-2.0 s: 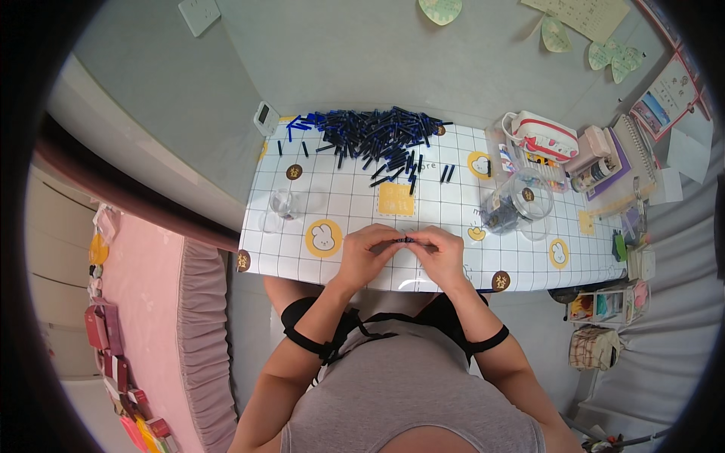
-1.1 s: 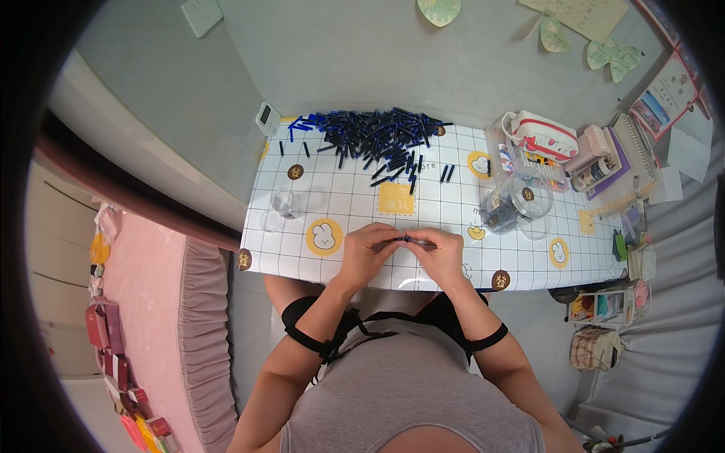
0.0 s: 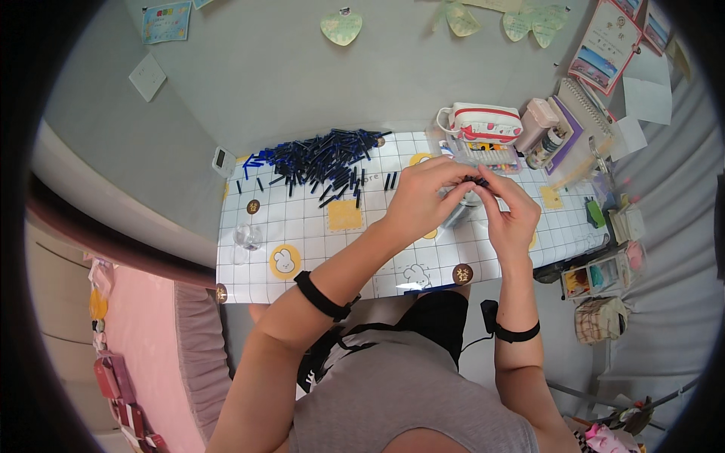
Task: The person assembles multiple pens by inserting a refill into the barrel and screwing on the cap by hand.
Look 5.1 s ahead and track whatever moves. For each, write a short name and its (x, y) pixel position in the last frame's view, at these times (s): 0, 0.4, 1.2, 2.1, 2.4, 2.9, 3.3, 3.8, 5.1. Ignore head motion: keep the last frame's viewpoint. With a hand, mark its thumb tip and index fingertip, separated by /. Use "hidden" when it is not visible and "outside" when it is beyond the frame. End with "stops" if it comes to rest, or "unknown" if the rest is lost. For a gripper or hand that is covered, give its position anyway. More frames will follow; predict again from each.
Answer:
bunch of dark blue ink cartridges: (478, 181) (465, 168) hidden hidden hidden hidden hidden hidden hidden
bunch of dark blue ink cartridges: hidden hidden hidden hidden hidden (361, 235) (359, 235) (356, 230) (326, 236)
left hand: (469, 187)/(473, 173) (447, 194)/(448, 178) (354, 230)/(349, 207) (353, 229)/(350, 208) (350, 230)/(356, 206) (344, 241)/(347, 222) (345, 253)/(351, 237) (342, 233)/(347, 224) (324, 241)/(324, 231)
right hand: (478, 188)/(480, 170) (477, 193)/(474, 177) (388, 175)/(423, 162) (372, 203)/(375, 182) (372, 236)/(355, 208) (373, 244)/(372, 230) (371, 240)/(371, 231) (366, 237)/(365, 228) (362, 238)/(364, 232)

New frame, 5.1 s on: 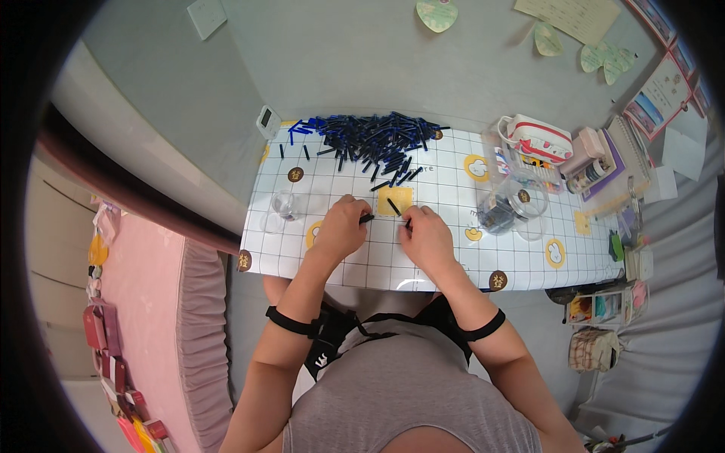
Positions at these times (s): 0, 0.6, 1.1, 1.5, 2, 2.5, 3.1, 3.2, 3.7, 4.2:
bunch of dark blue ink cartridges: (367, 219) (365, 215) (390, 212) (395, 226) (394, 226) (395, 227) (397, 231) (397, 231) (403, 230) (532, 202)
left hand: (364, 224)/(366, 213) (363, 221)/(361, 212) (381, 219)/(378, 210) (388, 234)/(387, 224) (387, 234)/(389, 223) (387, 233)/(391, 222) (390, 237)/(393, 227) (391, 236)/(393, 226) (397, 235)/(402, 223) (518, 202)/(532, 189)
right hand: (404, 227)/(407, 221) (398, 204)/(398, 202) (399, 222)/(402, 216) (398, 232)/(401, 223) (397, 233)/(399, 223) (397, 233)/(395, 217) (397, 236)/(400, 227) (396, 237)/(400, 229) (406, 232)/(408, 224) (525, 208)/(533, 194)

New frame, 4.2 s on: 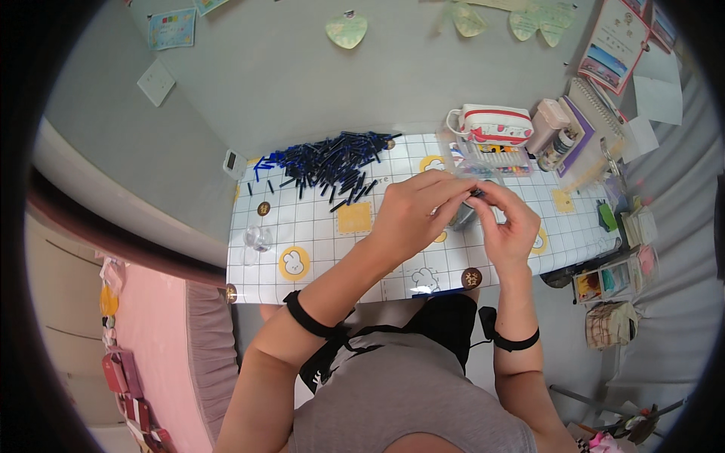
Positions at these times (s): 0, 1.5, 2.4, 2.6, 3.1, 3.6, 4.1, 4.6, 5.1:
bunch of dark blue ink cartridges: hidden hidden (348, 220) (348, 224) (356, 225) (358, 221) (361, 224) (367, 221) (355, 226)
left hand: (460, 196)/(471, 179) (340, 235)/(328, 213) (339, 237)/(339, 217) (341, 237)/(340, 222) (346, 233)/(342, 220) (347, 234)/(343, 225) (347, 236)/(345, 233) (345, 228)/(341, 229) (332, 240)/(331, 235)
right hand: (473, 200)/(478, 183) (358, 219)/(361, 191) (360, 245)/(353, 212) (367, 257)/(357, 223) (365, 240)/(367, 209) (381, 222)/(377, 209) (379, 229)/(375, 224) stops

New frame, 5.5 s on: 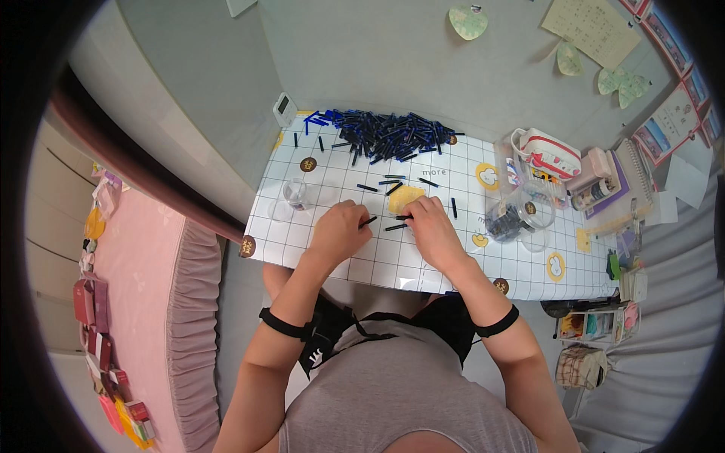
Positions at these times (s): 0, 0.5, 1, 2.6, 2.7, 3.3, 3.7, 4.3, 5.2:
bunch of dark blue ink cartridges: (387, 220) (390, 224) (410, 220) (406, 222) (405, 222) (405, 226) (407, 231) (404, 231) (399, 227)
left hand: (363, 228)/(363, 223) (381, 234)/(372, 233) (400, 222)/(392, 218) (399, 229)/(398, 222) (399, 231)/(399, 223) (400, 231)/(402, 220) (399, 234)/(402, 222) (398, 236)/(400, 227) (403, 231)/(401, 224)
right hand: (410, 222)/(407, 217) (404, 230)/(401, 222) (419, 232)/(421, 227) (406, 233)/(412, 223) (406, 233)/(412, 223) (406, 234)/(408, 221) (406, 238)/(408, 222) (404, 236)/(409, 227) (397, 296)/(397, 283)

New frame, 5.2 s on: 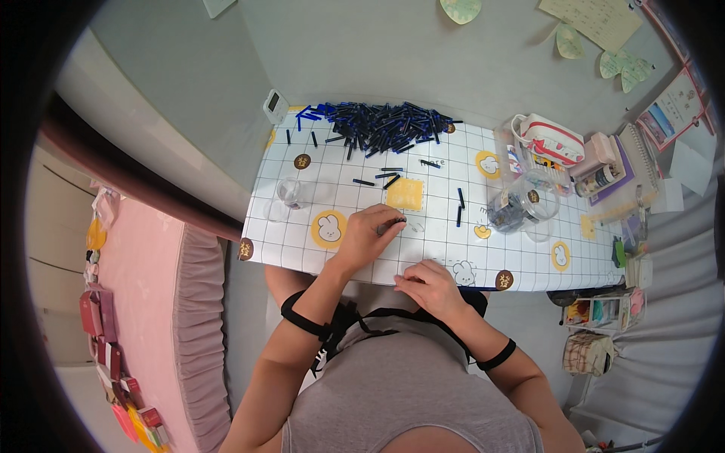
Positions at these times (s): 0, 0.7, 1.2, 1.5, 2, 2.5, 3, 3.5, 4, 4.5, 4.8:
bunch of dark blue ink cartridges: (397, 222) (398, 222) (403, 217) (402, 221) (401, 223) (403, 227) (405, 230) (522, 215) hidden hidden hidden
left hand: (401, 226)/(399, 219) (401, 226)/(401, 219) (399, 226)/(399, 217) (398, 225)/(401, 215) (399, 229)/(400, 215) (397, 234)/(398, 222) (401, 235)/(399, 226) (511, 221)/(519, 206) (537, 199)/(544, 187) (359, 177)/(366, 165) (361, 190)/(365, 183)
right hand: (398, 292)/(397, 279) (455, 217)/(462, 209) (414, 223)/(417, 215) (406, 228)/(409, 220) (406, 230)/(406, 217) (404, 233)/(406, 222) (406, 234)/(407, 226) (515, 220)/(525, 200) (551, 203)/(554, 187) (460, 215)/(456, 198) (460, 206)/(449, 188)

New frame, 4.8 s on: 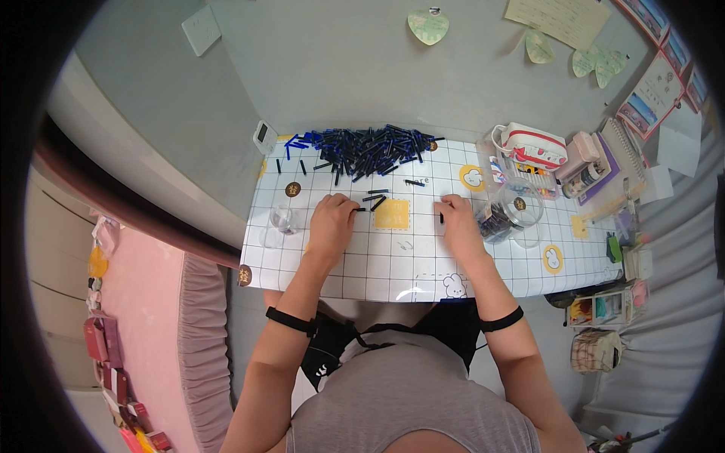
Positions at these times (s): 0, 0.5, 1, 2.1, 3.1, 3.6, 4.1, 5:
dark blue ink cartridge: (442, 216) (430, 221) (424, 201) (437, 213) (404, 230) (402, 230) (399, 231) (402, 238)
dark blue ink cartridge: (415, 182) (415, 182) (415, 182) (438, 213) (404, 229) (402, 229) (399, 230) (402, 239)
dark blue ink cartridge: (359, 210) (369, 216) (385, 217) (410, 232) (397, 230) (395, 230) (394, 229) (391, 235)
dark blue ink cartridge: (377, 204) (377, 204) (377, 204) hidden (397, 229) (395, 228) (393, 228) (392, 236)
left hand: (351, 212)/(355, 205) (361, 213)/(366, 210) (375, 217)/(385, 210) (397, 233)/(399, 227) (393, 238)/(394, 228) (390, 236)/(391, 225) (390, 235)/(391, 224) (389, 240)/(386, 233)
right hand: (449, 220)/(436, 204) (435, 223)/(432, 216) (428, 207)/(428, 202) (442, 220)/(439, 212) (399, 235)/(403, 226) (399, 236)/(401, 226) stops

